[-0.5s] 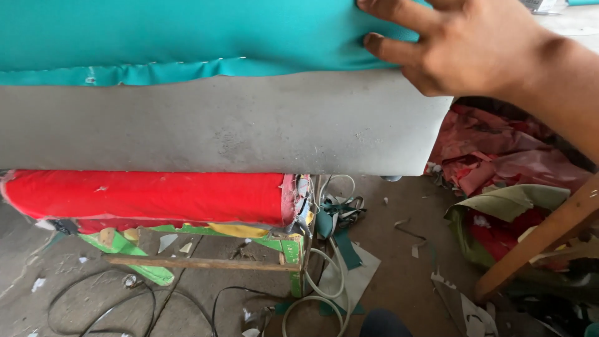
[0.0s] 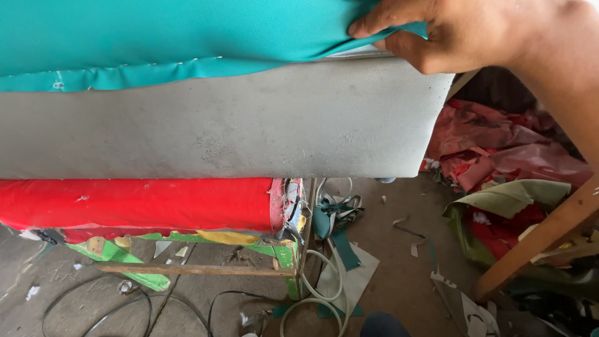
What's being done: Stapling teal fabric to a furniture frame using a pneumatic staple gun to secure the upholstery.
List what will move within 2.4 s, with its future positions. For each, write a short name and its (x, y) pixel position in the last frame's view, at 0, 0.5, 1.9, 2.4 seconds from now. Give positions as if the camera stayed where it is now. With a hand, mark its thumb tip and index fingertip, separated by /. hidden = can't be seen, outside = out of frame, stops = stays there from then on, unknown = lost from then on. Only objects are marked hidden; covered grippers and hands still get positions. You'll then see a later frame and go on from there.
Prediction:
teal upholstery fabric: (220, 32) (211, 23) (213, 5) (217, 9)
right hand: (382, 42)/(360, 33) (348, 82)/(357, 37) (343, 61)/outside (354, 78)/outside

